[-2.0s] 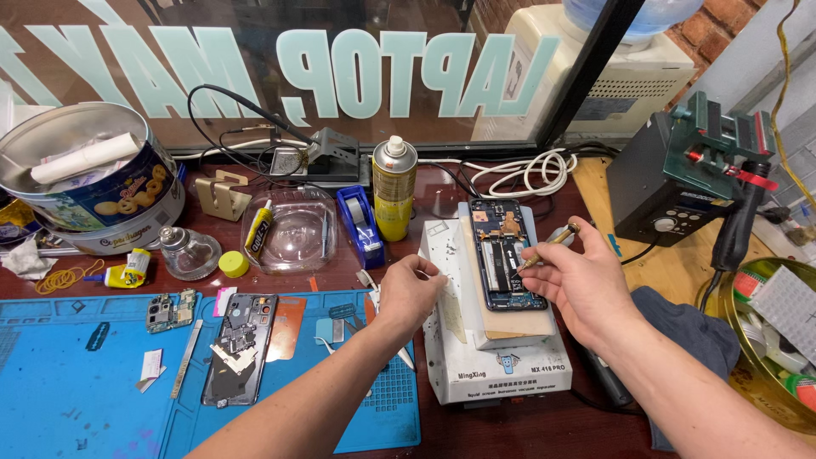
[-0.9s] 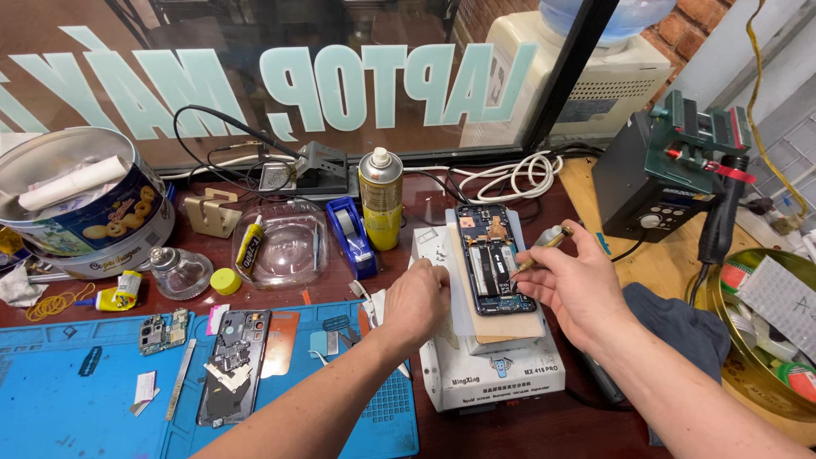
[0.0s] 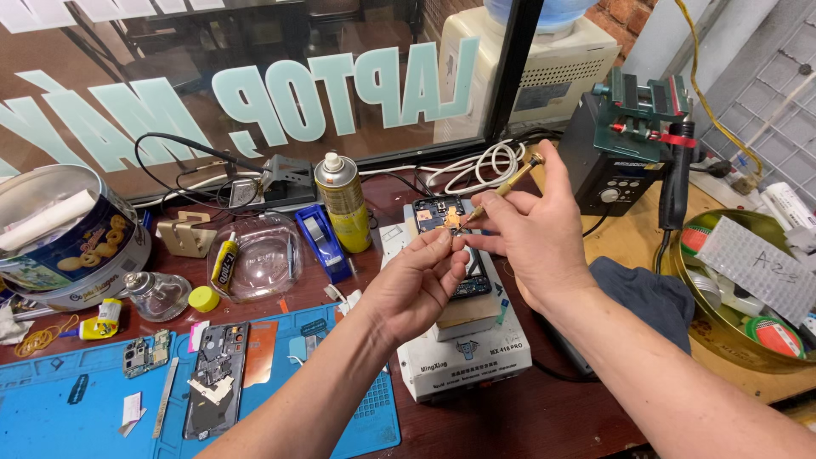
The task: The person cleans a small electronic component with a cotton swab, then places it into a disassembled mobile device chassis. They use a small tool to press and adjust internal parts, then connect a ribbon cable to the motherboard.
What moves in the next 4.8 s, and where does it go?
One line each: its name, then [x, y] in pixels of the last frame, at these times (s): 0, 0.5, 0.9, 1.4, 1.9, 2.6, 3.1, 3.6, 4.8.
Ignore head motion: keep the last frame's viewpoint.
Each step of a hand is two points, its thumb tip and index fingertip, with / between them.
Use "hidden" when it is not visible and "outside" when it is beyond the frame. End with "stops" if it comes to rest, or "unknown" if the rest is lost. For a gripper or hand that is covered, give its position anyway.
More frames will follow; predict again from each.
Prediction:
brass precision screwdriver: [506, 186] [510, 188] [507, 194] [497, 231] [493, 236] [489, 238] hidden hidden hidden
left hand: [442, 232]/[452, 232] [447, 233]/[456, 234] [450, 243]/[452, 241] [444, 299]/[479, 239] [447, 300]/[471, 242] [465, 302]/[470, 273] [466, 304]/[469, 276] stops
right hand: [491, 195]/[541, 145] [492, 200]/[539, 148] [490, 211]/[529, 149] [488, 250]/[502, 194] [486, 261]/[499, 200] [476, 240]/[478, 223] [472, 261]/[480, 246] [464, 264]/[471, 244] [479, 262]/[470, 246]

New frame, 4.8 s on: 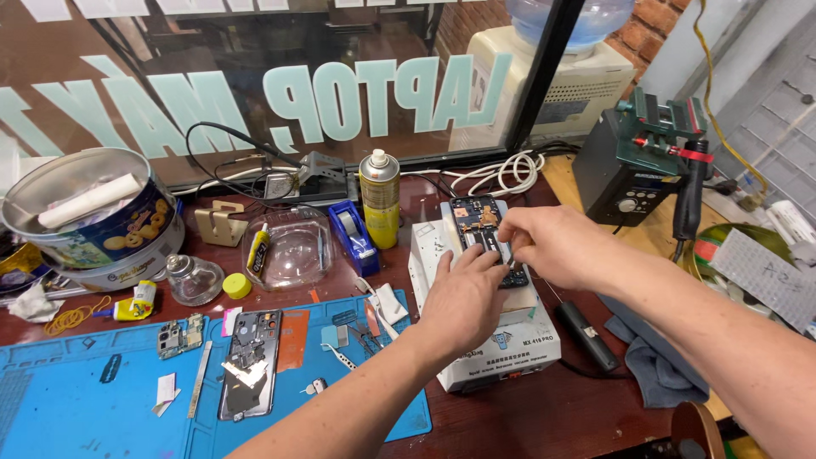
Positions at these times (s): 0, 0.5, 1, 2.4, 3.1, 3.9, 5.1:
brass precision screwdriver: hidden hidden hidden [545, 258] [542, 252] [546, 229] [542, 218]
left hand: [500, 297]/[504, 267] [491, 293]/[502, 268] [495, 289]/[501, 266] [436, 286]/[436, 266] [437, 272]/[435, 268] [454, 240]/[446, 230] [477, 254]/[479, 245]
right hand: [517, 253]/[506, 239] [506, 258]/[513, 241] [508, 251]/[519, 236] [573, 236]/[558, 253] [568, 229]/[554, 245] [550, 226]/[552, 214] [535, 224]/[551, 176]

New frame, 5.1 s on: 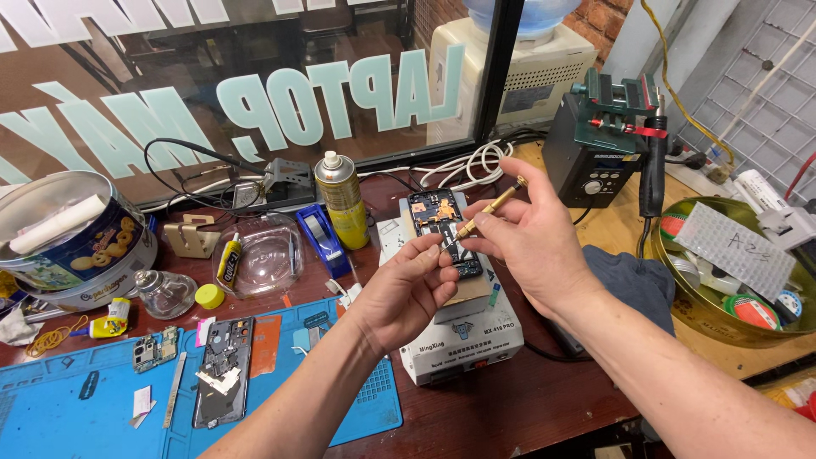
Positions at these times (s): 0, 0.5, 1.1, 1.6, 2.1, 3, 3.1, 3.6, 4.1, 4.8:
brass precision screwdriver: [490, 208] [479, 218] [475, 229] [478, 230] [469, 228] [468, 233] [465, 234] [474, 223] [426, 242] [496, 214]
left hand: [432, 248]/[437, 239] [440, 273]/[458, 234] [435, 294]/[462, 227] [434, 293]/[460, 238] [453, 282]/[449, 246] [456, 284]/[451, 252] [452, 286]/[448, 255] [390, 282]/[389, 258] [402, 288]/[398, 277] [415, 295]/[412, 288]
right hand: [480, 214]/[497, 165] [471, 230]/[466, 186] [471, 244]/[464, 199] [473, 245]/[465, 202] [458, 236]/[463, 218] [464, 242]/[457, 215] [463, 240]/[459, 216] [464, 224]/[477, 184] [421, 243]/[411, 207] [489, 210]/[503, 186]

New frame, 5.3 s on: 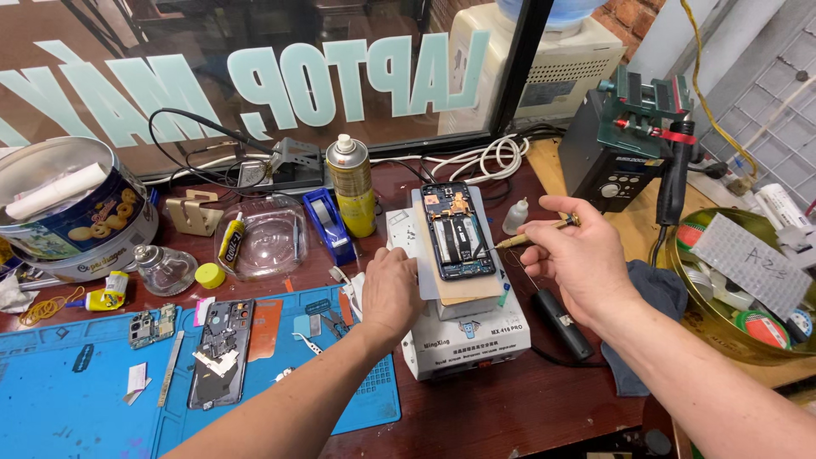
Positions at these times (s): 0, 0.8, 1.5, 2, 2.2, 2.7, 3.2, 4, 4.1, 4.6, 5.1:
brass precision screwdriver: [534, 233] [533, 243] [426, 270] [445, 260] [467, 250] [515, 236] [521, 236] [533, 228] [537, 226] [532, 227] [512, 222]
left hand: [417, 281]/[419, 278] [422, 300]/[418, 299] [408, 294]/[412, 279] [421, 275]/[417, 273] [418, 276]/[416, 272] [407, 281]/[411, 276] [417, 277]/[415, 278] [442, 244]/[439, 231] [447, 242]/[449, 230] [450, 241]/[453, 229] [457, 250]/[458, 231]
right hand: [531, 229]/[541, 203] [528, 237]/[535, 212] [436, 269]/[428, 237] [452, 260]/[456, 232] [466, 247]/[472, 221] [510, 233]/[516, 208] [512, 232]/[521, 208] [522, 227]/[533, 200] [523, 224]/[534, 195] [519, 221]/[530, 192] [500, 222]/[495, 189]

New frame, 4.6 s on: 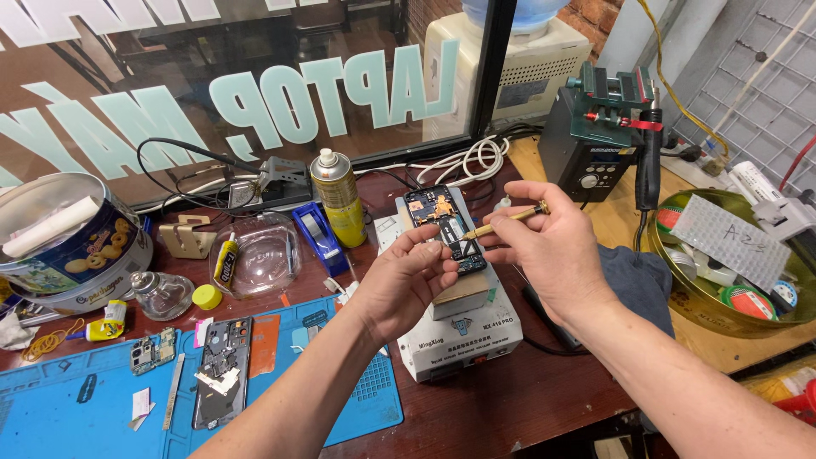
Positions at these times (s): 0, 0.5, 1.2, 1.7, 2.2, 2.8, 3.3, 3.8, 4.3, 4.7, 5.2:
brass precision screwdriver: [504, 222] [485, 219] [463, 233] hidden hidden [434, 215] [370, 241] [335, 332] [325, 316] stops
left hand: [434, 243]/[437, 230] [442, 250]/[443, 232] [422, 292]/[452, 232] [443, 278]/[442, 236] [446, 278]/[438, 232] [379, 233]/[380, 222] [374, 260]/[375, 252] [346, 350]/[341, 337] [386, 267]/[383, 261] [445, 271]/[440, 250] [459, 269]/[438, 248]
right hand: [496, 218]/[506, 190] [479, 220]/[473, 189] [462, 239]/[448, 213] [450, 243]/[451, 219] [451, 239]/[451, 222] [436, 214]/[437, 178] [384, 246]/[396, 209] [473, 244]/[473, 237] [472, 252]/[477, 242] [464, 261]/[461, 243] [471, 266]/[464, 241]

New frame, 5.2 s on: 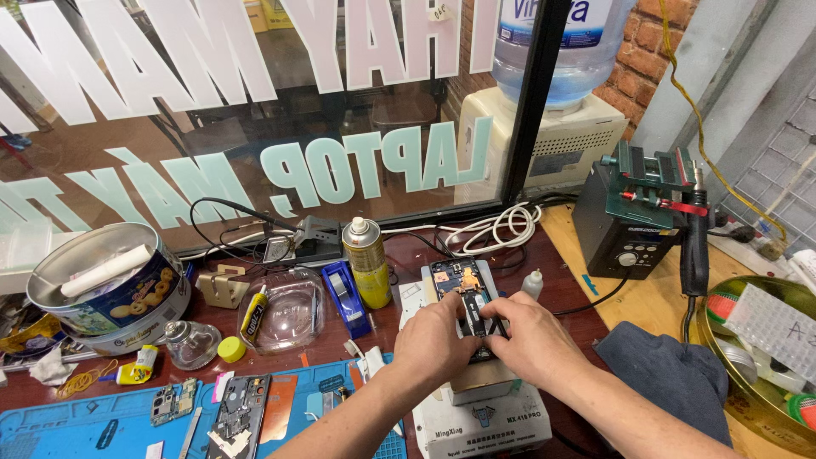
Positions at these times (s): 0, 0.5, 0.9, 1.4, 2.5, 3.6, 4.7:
left hand: [478, 346]/[457, 320] [455, 331]/[436, 313] [437, 328]/[419, 307] [438, 332]/[433, 327] [442, 332]/[423, 315] [452, 322]/[430, 279] [419, 293]/[407, 281]
right hand: [491, 342]/[486, 313] [501, 326]/[497, 305] [500, 319]/[501, 301] [473, 328]/[494, 283] [470, 325]/[488, 293] [492, 291]/[476, 267] [474, 292]/[456, 267]

